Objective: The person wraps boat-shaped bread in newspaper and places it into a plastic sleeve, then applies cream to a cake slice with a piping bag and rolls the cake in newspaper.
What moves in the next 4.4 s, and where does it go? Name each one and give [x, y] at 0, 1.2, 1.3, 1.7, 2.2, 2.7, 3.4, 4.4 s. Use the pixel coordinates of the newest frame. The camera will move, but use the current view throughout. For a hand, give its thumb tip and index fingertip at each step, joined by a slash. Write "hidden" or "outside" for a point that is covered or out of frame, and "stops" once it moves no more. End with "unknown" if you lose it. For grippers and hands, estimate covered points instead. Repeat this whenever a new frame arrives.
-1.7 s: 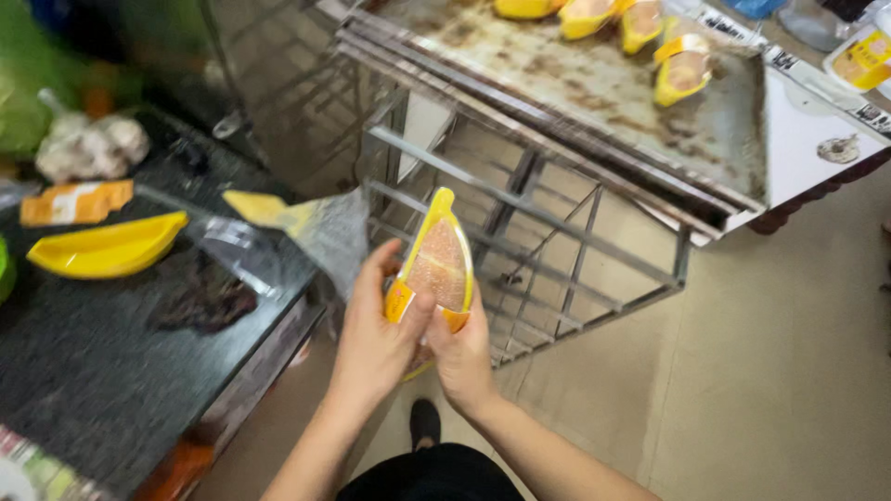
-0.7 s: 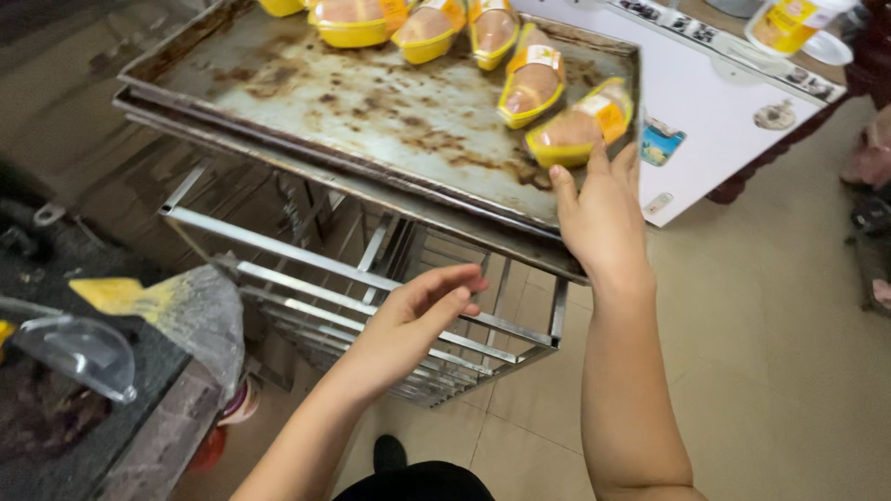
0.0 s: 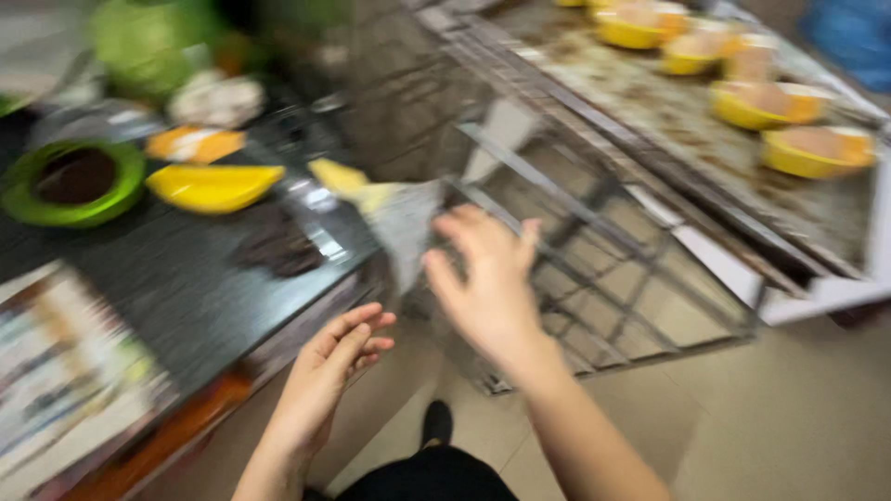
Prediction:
folded newspaper with portraits and red headline: [63, 383] outside outside outside outside outside [33, 443] [33, 443]
left hand: [362, 328]/[380, 310] outside outside outside outside outside outside outside
right hand: [431, 262]/[444, 231] [8, 391]/[5, 380] [10, 383]/outside outside outside [3, 370]/outside outside outside

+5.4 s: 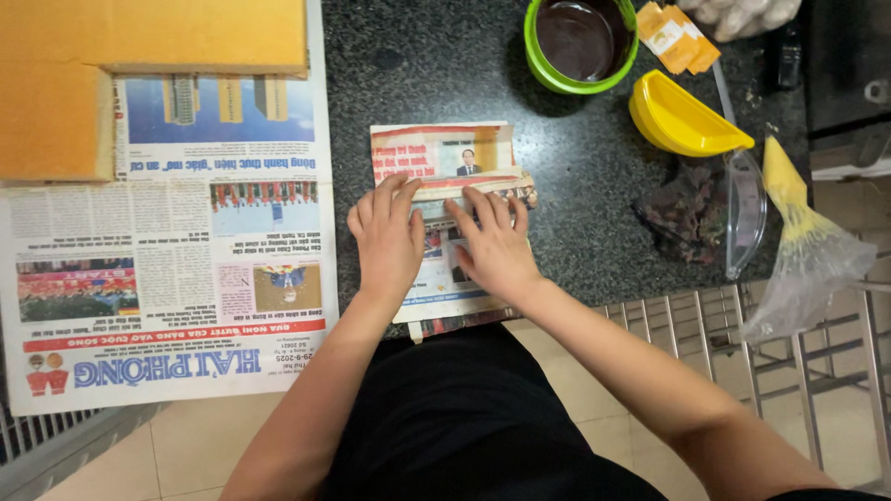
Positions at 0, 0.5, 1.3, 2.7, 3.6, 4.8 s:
small text-covered newspaper wrapping sheet: [452, 203] [457, 224] [458, 227] [473, 255] stops
rolled cream-filled sponge cake: hidden [450, 213] [449, 224] [468, 236] stops
left hand: [418, 216]/[417, 182] [428, 257]/[432, 239] [435, 290]/[440, 282] [465, 321]/[475, 304] [472, 339]/[486, 307] [479, 314]/[470, 260]
right hand: [461, 253]/[450, 203] [462, 303]/[461, 258] [480, 268]/[480, 260] [500, 353]/[501, 344] [547, 322]/[527, 292] [523, 267]/[509, 223]

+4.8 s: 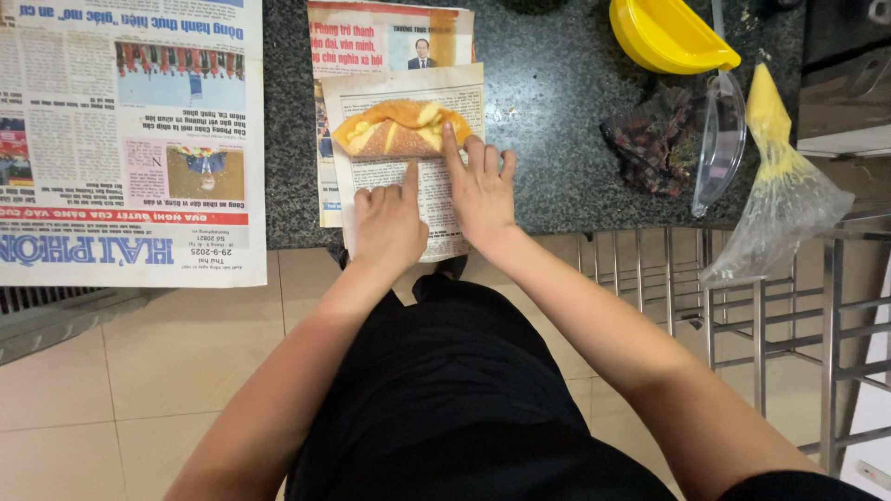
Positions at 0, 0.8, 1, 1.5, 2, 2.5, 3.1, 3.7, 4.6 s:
small text-covered newspaper wrapping sheet: [409, 164] [425, 151] stops
rolled cream-filled sponge cake: [402, 129] [407, 106] [414, 97] [417, 91] [417, 115] [419, 116] [412, 110] [405, 121] [454, 108]
dark crumpled cloth: [654, 142] [654, 142] [654, 142] [685, 132] [682, 129] [680, 137] [659, 143] stops
yellow banana-shaped plastic tray: [668, 33] [668, 33] [668, 33] [668, 33] [668, 33] [668, 33] [688, 19] [555, 150] [570, 153]
left hand: [414, 224]/[409, 164] [405, 175]/[402, 103] [412, 152]/[407, 80] [424, 149]/[413, 76] [432, 156]/[421, 80] [444, 190]/[431, 116] [435, 201]/[414, 132] [408, 174]/[393, 86] [454, 120]/[447, 97]
right hand: [467, 180]/[453, 127] [509, 201]/[521, 142] [553, 176]/[581, 120] [652, 150]/[667, 138] [651, 142]/[662, 149] [665, 102]/[679, 91] [663, 48]/[673, 31] [522, 179]/[534, 167] [478, 161]/[503, 116]

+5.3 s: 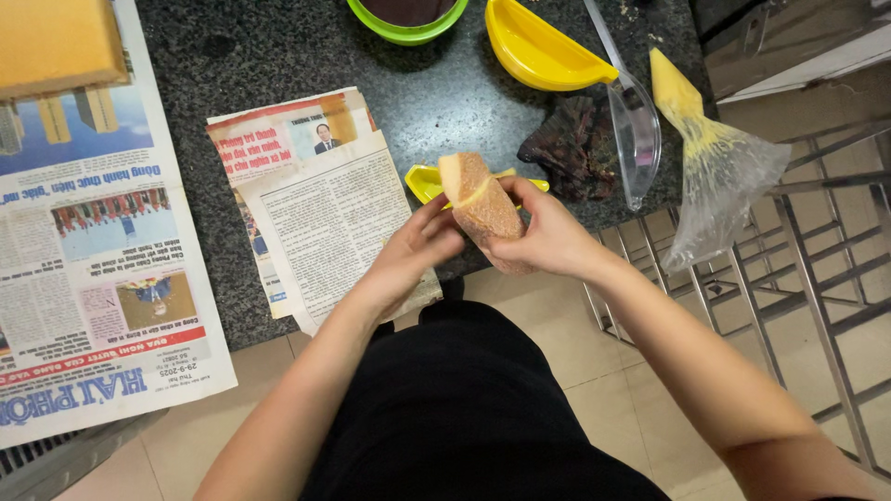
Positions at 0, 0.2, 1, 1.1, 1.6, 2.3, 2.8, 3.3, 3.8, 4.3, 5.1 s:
rolled cream-filled sponge cake: [482, 203] [473, 215] [466, 242] [470, 232] [462, 172] [477, 179] [468, 186] [479, 190] [468, 191] stops
yellow banana-shaped plastic tray: [471, 186] [471, 186] [471, 186] [471, 186] [471, 186] [471, 186] [471, 186] [492, 188] [482, 186] [489, 185] [475, 193]
left hand: [451, 232]/[447, 195] [400, 166]/[444, 192] [474, 226]/[468, 204] [478, 262]/[470, 206] [445, 199]/[452, 152] [448, 208]/[464, 143] [444, 206]/[464, 162] [477, 221]/[496, 153] [504, 213]/[506, 175] [494, 212]/[502, 173] [412, 173]/[405, 175]
right hand: [488, 245]/[489, 190] [490, 259]/[488, 198] [505, 271]/[481, 216] [506, 266]/[484, 211] [482, 199]/[471, 146] [505, 213]/[501, 152] [505, 199]/[487, 168] [531, 214]/[524, 162] [518, 202]/[517, 182] [529, 198]/[529, 188] [426, 217]/[429, 165]

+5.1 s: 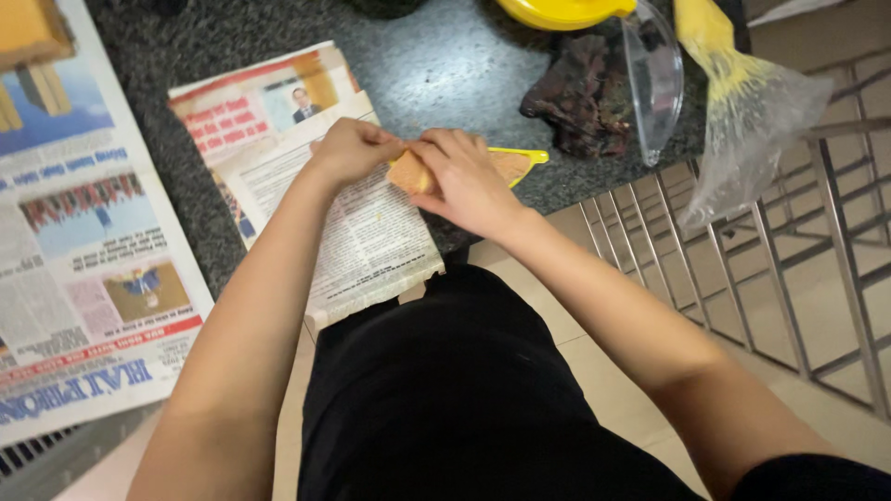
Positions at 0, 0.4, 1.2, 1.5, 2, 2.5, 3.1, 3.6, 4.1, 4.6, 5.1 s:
rolled cream-filled sponge cake: [459, 170] [450, 170] [445, 180] [447, 179] [453, 177] [451, 181] [455, 176] [478, 178] [497, 181] stops
dark crumpled cloth: [579, 96] [579, 96] [579, 96] [579, 96] [579, 96] [579, 96] [579, 96] [565, 83] [585, 81] [616, 98] [616, 98]
yellow banana-shaped plastic tray: [466, 171] [461, 171] [456, 179] [457, 179] [462, 178] [458, 181] [458, 177] [479, 178] [499, 182] stops
clear banana-shaped plastic lid: [653, 81] [653, 81] [653, 81] [653, 81] [653, 81] [653, 81] [653, 81] [653, 81] [646, 70] [618, 65] [648, 134]
clear banana-shaped plastic lid: hidden hidden hidden hidden hidden hidden hidden hidden [677, 64] [656, 65] [680, 146]
left hand: [402, 150]/[395, 150] [400, 154]/[395, 155] [396, 157]/[395, 164] [395, 160]/[395, 163] [394, 183]/[396, 164] [397, 185]/[394, 173] [425, 194]/[422, 160] [492, 177]/[500, 142] [579, 115]/[576, 103] [649, 121]/[623, 82] [601, 170]/[616, 161]
right hand: [413, 200]/[413, 143] [410, 190]/[415, 150] [402, 192]/[406, 164] [392, 178]/[406, 167] [394, 193]/[398, 174] [425, 178]/[434, 151] [480, 193]/[481, 159] [582, 116]/[589, 108] [643, 131]/[666, 117] [655, 155]/[640, 145] [586, 231]/[600, 206]

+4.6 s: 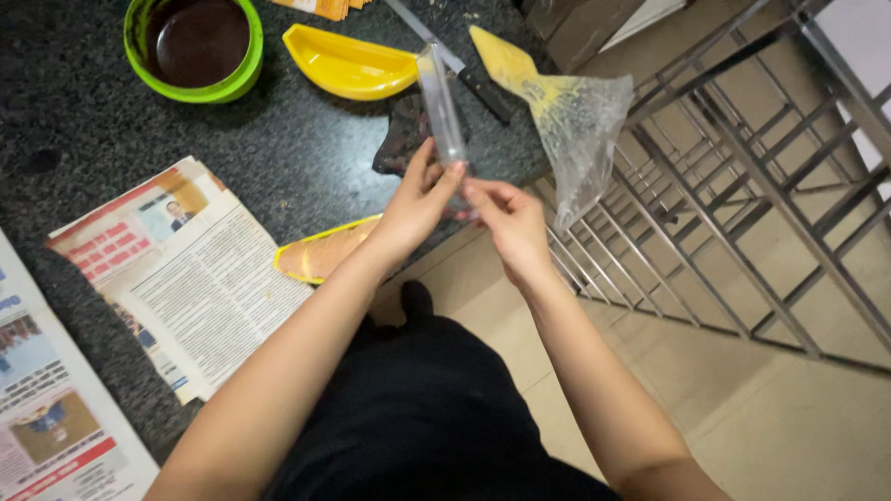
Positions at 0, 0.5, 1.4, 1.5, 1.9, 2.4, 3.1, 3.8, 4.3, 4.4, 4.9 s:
rolled cream-filled sponge cake: [338, 253] [338, 253] [338, 253] [338, 253] [338, 253] [338, 253] [359, 273] [362, 265] stops
yellow banana-shaped plastic tray: [338, 253] [338, 253] [338, 253] [338, 253] [338, 253] [338, 253] [360, 275] [363, 267] [366, 264] stops
clear banana-shaped plastic lid: [444, 122] [477, 177] [535, 115] [533, 115] [460, 172] [369, 279] [374, 262] [373, 254] stops
clear banana-shaped plastic lid: [441, 122] [465, 188] [469, 104] [465, 90] stops
left hand: [456, 168]/[435, 140] [409, 228]/[438, 211] [464, 160]/[447, 129] [467, 142]/[452, 107] [439, 216]/[427, 198] [330, 311]/[251, 307] [347, 295]/[284, 284] [347, 281]/[326, 233] [380, 281]/[356, 247] stops
right hand: [474, 195]/[466, 189] [421, 285]/[431, 257] [588, 165]/[575, 169] [591, 164]/[578, 176] [526, 184]/[528, 218] [385, 249]/[390, 250] [399, 250]/[411, 219] [423, 217]/[427, 235] [427, 214]/[419, 228] [429, 214]/[422, 227] [433, 212]/[430, 225]

